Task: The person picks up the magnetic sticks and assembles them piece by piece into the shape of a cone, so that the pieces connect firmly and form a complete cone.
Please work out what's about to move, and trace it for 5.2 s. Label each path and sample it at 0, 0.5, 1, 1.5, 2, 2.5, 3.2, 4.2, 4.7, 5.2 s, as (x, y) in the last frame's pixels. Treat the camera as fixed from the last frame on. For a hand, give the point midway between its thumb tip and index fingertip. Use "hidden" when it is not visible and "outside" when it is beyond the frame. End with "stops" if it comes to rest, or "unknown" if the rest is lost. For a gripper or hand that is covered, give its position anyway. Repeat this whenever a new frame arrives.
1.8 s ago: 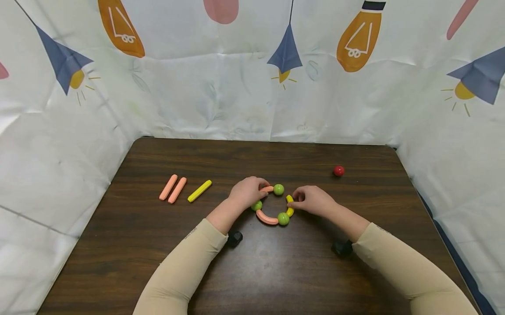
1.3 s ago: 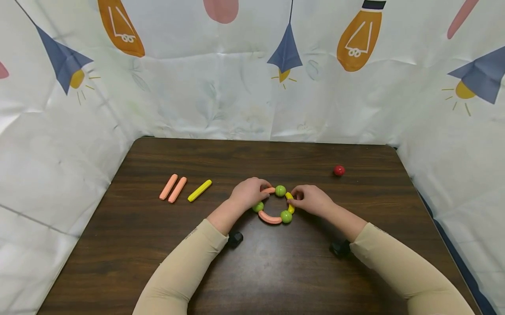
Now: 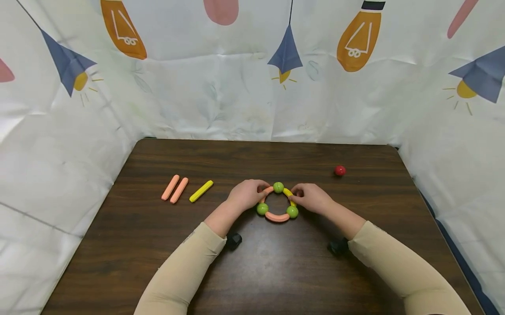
straight yellow magnetic stick: (201, 191) (201, 191) (201, 191) (202, 190) (202, 189) (203, 187) (219, 182) (270, 171) (278, 175) (279, 177)
left hand: (263, 190) (261, 188) (240, 182) (206, 181) (199, 185) (198, 185) (215, 180) (264, 171) (272, 175) (273, 176)

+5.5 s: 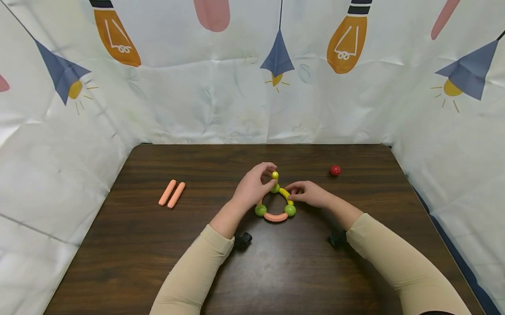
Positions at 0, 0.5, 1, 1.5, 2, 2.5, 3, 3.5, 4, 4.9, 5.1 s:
straight pink magnetic stick: (176, 195) (176, 195) (176, 195) (178, 193) (179, 191) (182, 193) (184, 193) (192, 191) (209, 187) (253, 191) (259, 195)
left hand: (269, 175) (259, 174) (217, 176) (173, 183) (170, 189) (175, 192) (178, 191) (185, 190) (204, 185) (248, 191) (254, 195)

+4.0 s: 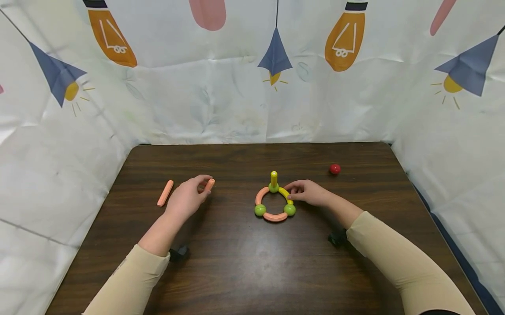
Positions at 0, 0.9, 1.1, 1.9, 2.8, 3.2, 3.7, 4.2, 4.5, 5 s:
straight pink magnetic stick: (208, 187) (252, 191) (258, 195) (262, 200) (261, 199) (259, 193) (258, 182) (259, 175) stops
left hand: (203, 185) (247, 191) (253, 195) (253, 201) (252, 211) (249, 205) (247, 192) (247, 185) (241, 183) (209, 178)
right hand: (280, 195) (279, 195) (279, 195) (280, 195) (280, 199) (279, 200) (276, 203) stops

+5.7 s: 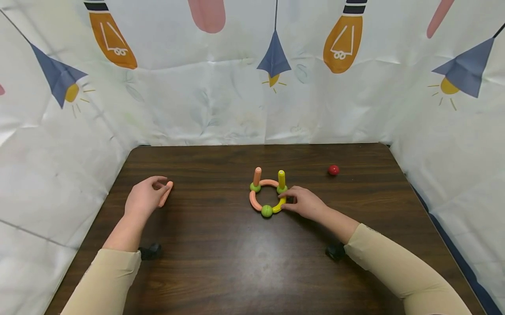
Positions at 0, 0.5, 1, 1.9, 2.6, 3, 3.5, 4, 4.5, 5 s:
straight pink magnetic stick: (166, 194) (166, 190) (168, 190) (195, 190) (242, 196) (261, 192) (268, 194) stops
left hand: (158, 182) (158, 189) (159, 190) (186, 191) (234, 197) (254, 192) (264, 193) (262, 191) (248, 194) (245, 199)

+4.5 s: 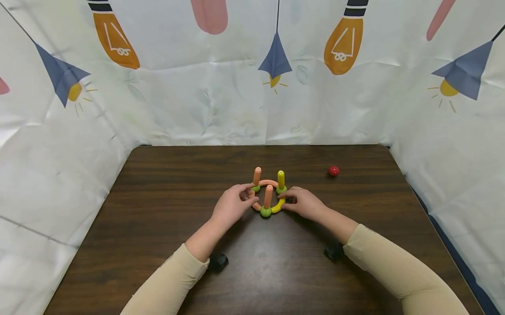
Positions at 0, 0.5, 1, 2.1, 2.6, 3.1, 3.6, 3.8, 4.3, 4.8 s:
red magnetic ball: (333, 171) (333, 171) (333, 171) (333, 171) (332, 171) (333, 168) (329, 167) (323, 167) (298, 165) (282, 166)
right hand: (273, 205) (272, 205) (275, 202) (326, 170) (326, 172) (326, 170) (322, 169) (316, 169) (290, 168) (274, 168)

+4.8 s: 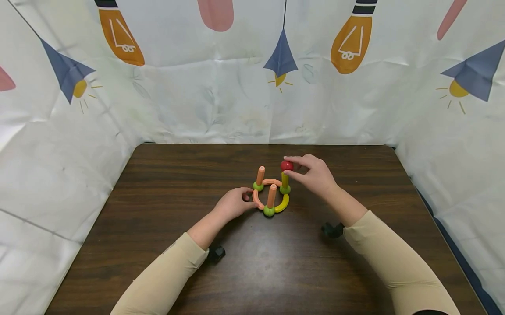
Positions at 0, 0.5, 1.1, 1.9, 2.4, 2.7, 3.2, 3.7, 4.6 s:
red magnetic ball: (286, 165) (285, 168) (285, 168) (284, 167) (278, 169) (276, 170) stops
left hand: (248, 199) (249, 199) (246, 182) (258, 174) (262, 177) (262, 177) (262, 178) (260, 186) (267, 196)
right hand: (277, 167) (277, 170) (276, 171) (276, 170) (271, 171) stops

